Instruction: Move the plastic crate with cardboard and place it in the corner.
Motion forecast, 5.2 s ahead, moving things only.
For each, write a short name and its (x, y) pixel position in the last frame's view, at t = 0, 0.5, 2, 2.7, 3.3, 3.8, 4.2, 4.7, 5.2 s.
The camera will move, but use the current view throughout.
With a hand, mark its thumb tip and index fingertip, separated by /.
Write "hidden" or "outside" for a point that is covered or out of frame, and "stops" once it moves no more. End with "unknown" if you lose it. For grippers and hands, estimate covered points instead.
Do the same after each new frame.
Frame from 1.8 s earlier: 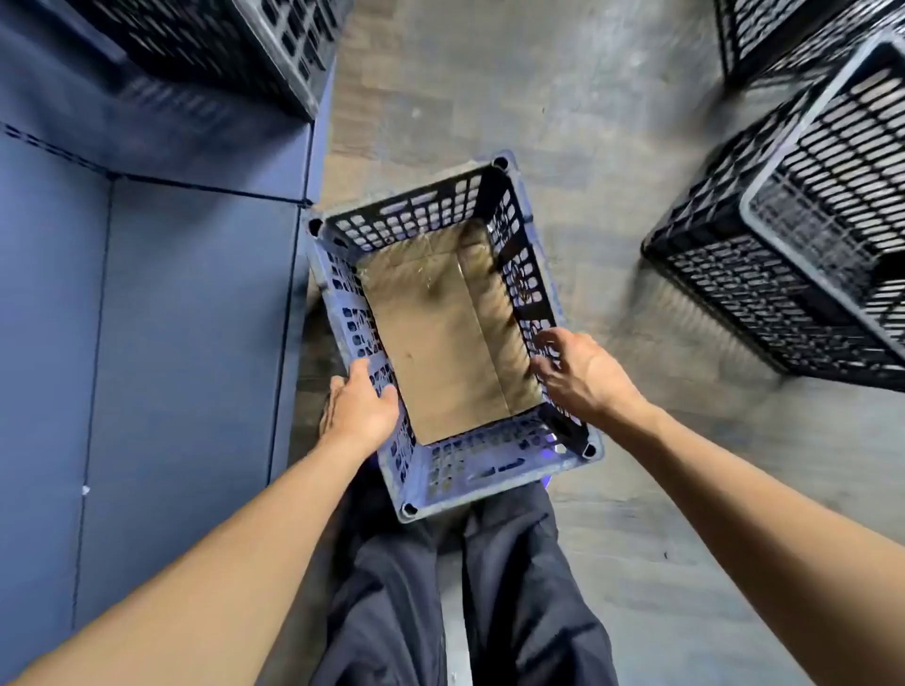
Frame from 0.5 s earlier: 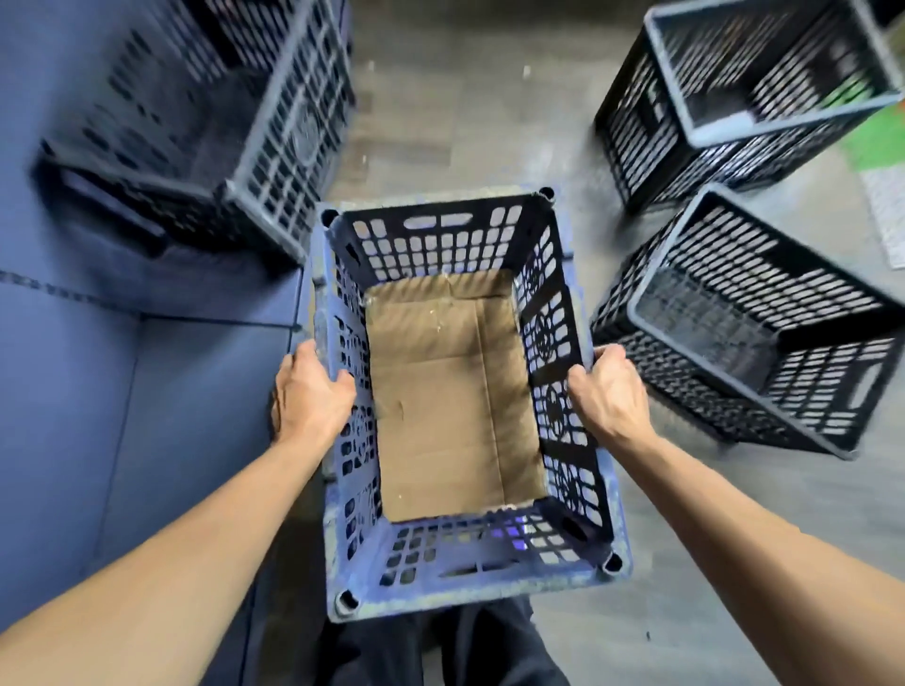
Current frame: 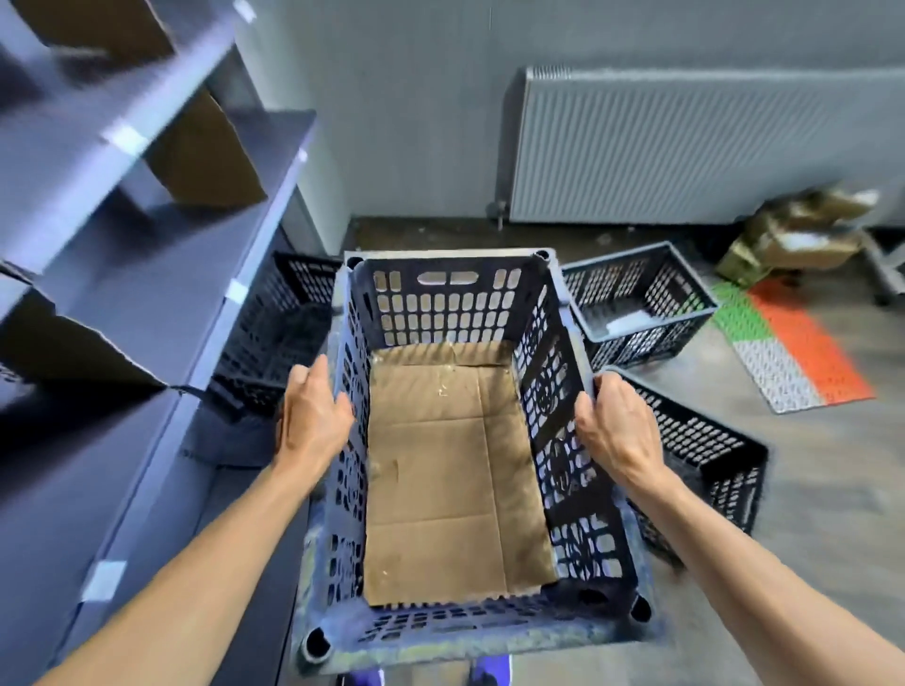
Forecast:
blue plastic crate with cardboard: (460, 460) (441, 443) (444, 256) (448, 157) (418, 98) (450, 77) (461, 64) (448, 72) (444, 89)
left hand: (338, 392)/(327, 377) (281, 336)/(275, 342) (311, 148)/(308, 124) (347, 72)/(337, 54) (338, 26)/(334, 19) (363, 15)/(352, 18) (375, 21)/(358, 21) (378, 50)/(361, 56) (383, 84)/(363, 90)
right hand: (590, 394)/(594, 406) (609, 337)/(619, 355) (575, 148)/(580, 158) (557, 74)/(557, 84) (515, 32)/(517, 51) (521, 5)/(521, 24) outside/(516, 13) (488, 16)/(492, 25) (469, 43)/(468, 49)

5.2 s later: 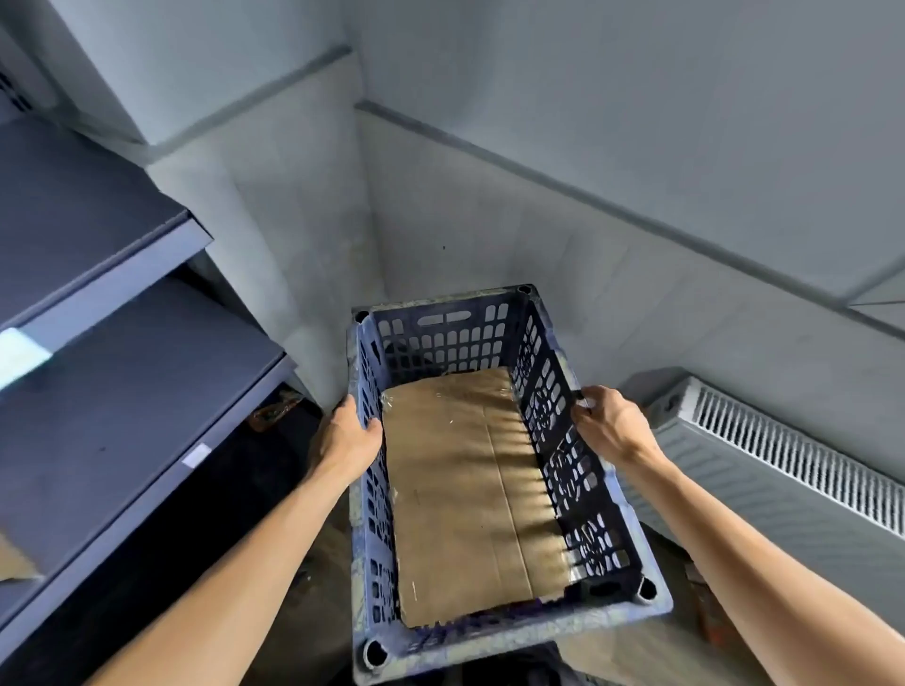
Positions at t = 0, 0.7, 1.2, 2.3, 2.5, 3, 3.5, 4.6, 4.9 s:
blue plastic crate with cardboard: (478, 478) (473, 475) (481, 480) (466, 473) (466, 467) (468, 460) (467, 459) (467, 442) (466, 439)
left hand: (373, 417)/(344, 394) (406, 447)/(367, 440) (421, 457)/(385, 447) (424, 463)/(395, 462) (429, 458)/(402, 457) (450, 459)/(420, 454) (454, 471)/(437, 455) (464, 495)/(466, 485) (468, 493)/(466, 483)
right hand: (578, 407)/(576, 395) (550, 377)/(541, 375) (533, 396)/(528, 393) (499, 412)/(497, 404) (499, 410)/(497, 402) (499, 408)/(499, 394) (505, 431)/(501, 416) (493, 527)/(492, 511) (501, 522)/(497, 506)

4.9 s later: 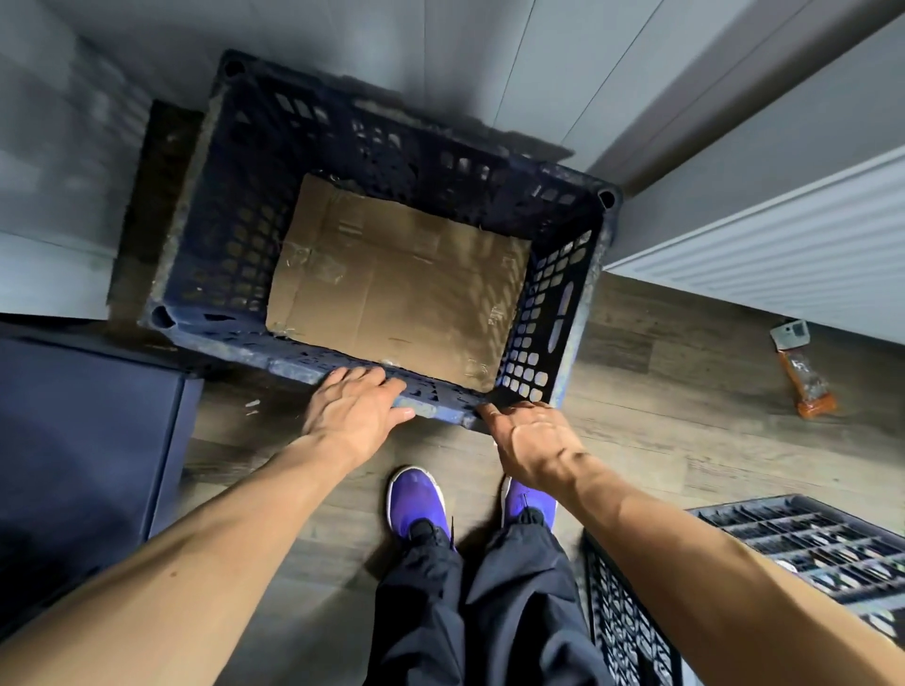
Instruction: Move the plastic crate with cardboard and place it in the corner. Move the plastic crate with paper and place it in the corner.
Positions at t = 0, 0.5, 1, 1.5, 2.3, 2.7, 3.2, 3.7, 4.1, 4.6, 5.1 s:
blue plastic crate with cardboard: (393, 257) (399, 245) (398, 250) (396, 247) (377, 229) stops
black plastic crate with paper: (749, 594) (749, 594) (749, 594) (749, 594) (749, 594) (749, 594) (749, 594) (749, 594) (731, 604) (714, 644) outside
left hand: (414, 399)/(405, 371) (440, 380)/(427, 359) (447, 384)/(436, 359) (484, 411)/(467, 379) (787, 614)/(754, 532) outside outside outside/(866, 666) (862, 682)/(831, 612) outside outside
right hand: (502, 428)/(483, 392) (531, 404)/(509, 366) (536, 408)/(522, 377) (554, 437)/(540, 398) (799, 647)/(797, 585) outside outside outside outside outside outside

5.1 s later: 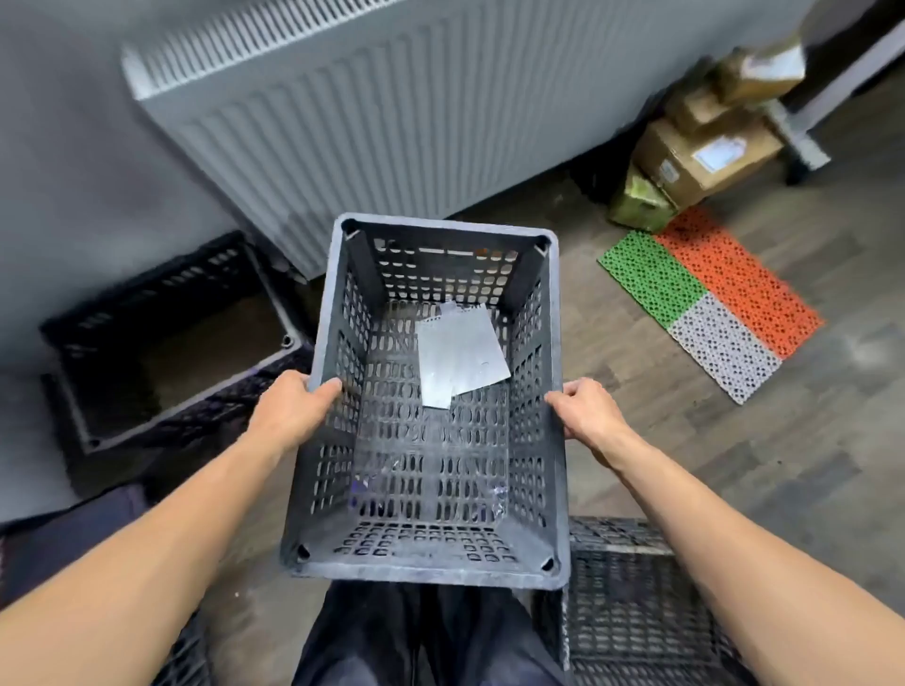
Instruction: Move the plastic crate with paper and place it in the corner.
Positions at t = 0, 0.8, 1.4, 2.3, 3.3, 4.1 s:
black plastic crate with paper: (436, 400) (162, 401) (57, 367) (63, 313) (110, 306) (121, 315)
left hand: (338, 378)/(327, 411) outside outside outside (53, 382)/(63, 378) (67, 388)/(71, 390)
right hand: (550, 397)/(558, 412) (169, 302)/(168, 316) outside/(23, 215) outside outside (8, 209)/(17, 211)

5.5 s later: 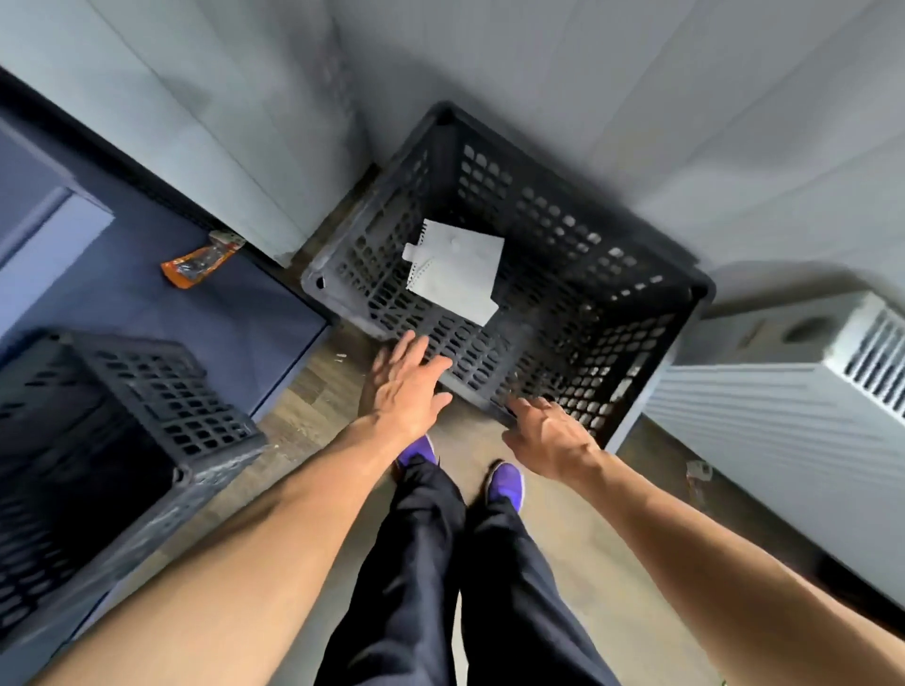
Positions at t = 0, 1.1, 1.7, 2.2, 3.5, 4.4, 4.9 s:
black plastic crate with paper: (509, 283) (510, 254) (522, 243) (524, 248) (524, 245) (528, 247) (500, 240)
left hand: (449, 392)/(450, 357) (459, 386)/(459, 382) (434, 356)/(457, 362) (441, 367)/(457, 371) (445, 369)/(437, 349) (441, 379)/(448, 349) (439, 425)/(460, 371)
right hand: (506, 434)/(511, 401) (516, 436)/(508, 425) (495, 407)/(501, 418) (497, 415)/(506, 425) (502, 411)/(522, 418) (502, 414)/(527, 412) (492, 475)/(538, 430)

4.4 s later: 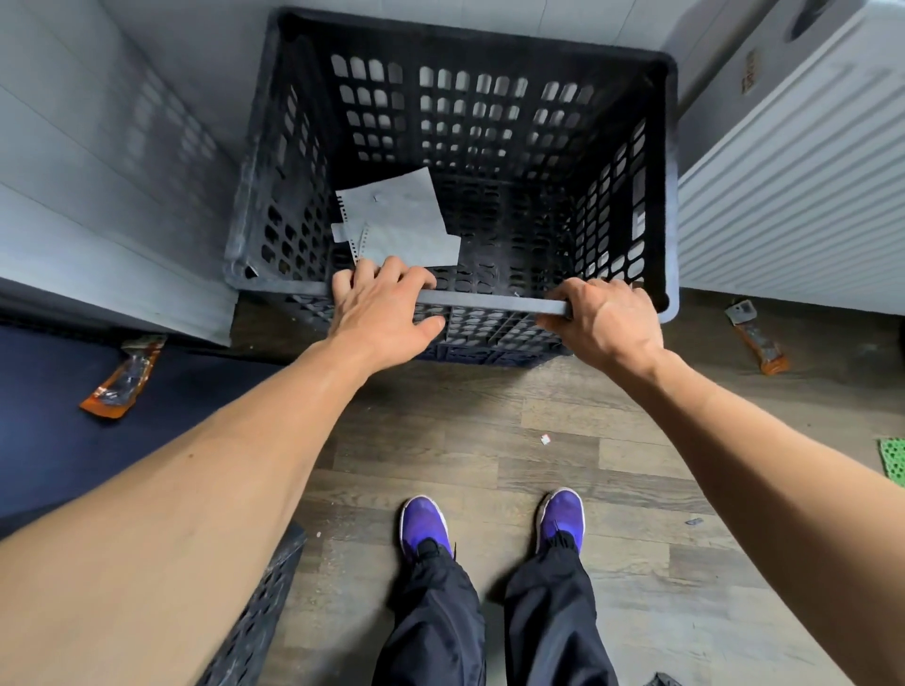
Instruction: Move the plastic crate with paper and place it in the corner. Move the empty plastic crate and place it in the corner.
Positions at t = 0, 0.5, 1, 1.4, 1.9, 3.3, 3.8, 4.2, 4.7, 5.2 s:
black plastic crate with paper: (455, 191) (416, 197) stops
left hand: (445, 312)/(434, 278) (473, 356)/(461, 280) (687, 597)/(679, 519) outside outside outside outside outside outside unknown
right hand: (534, 313)/(559, 301) (566, 381)/(588, 296) (702, 609)/(716, 542) outside outside outside outside outside outside unknown

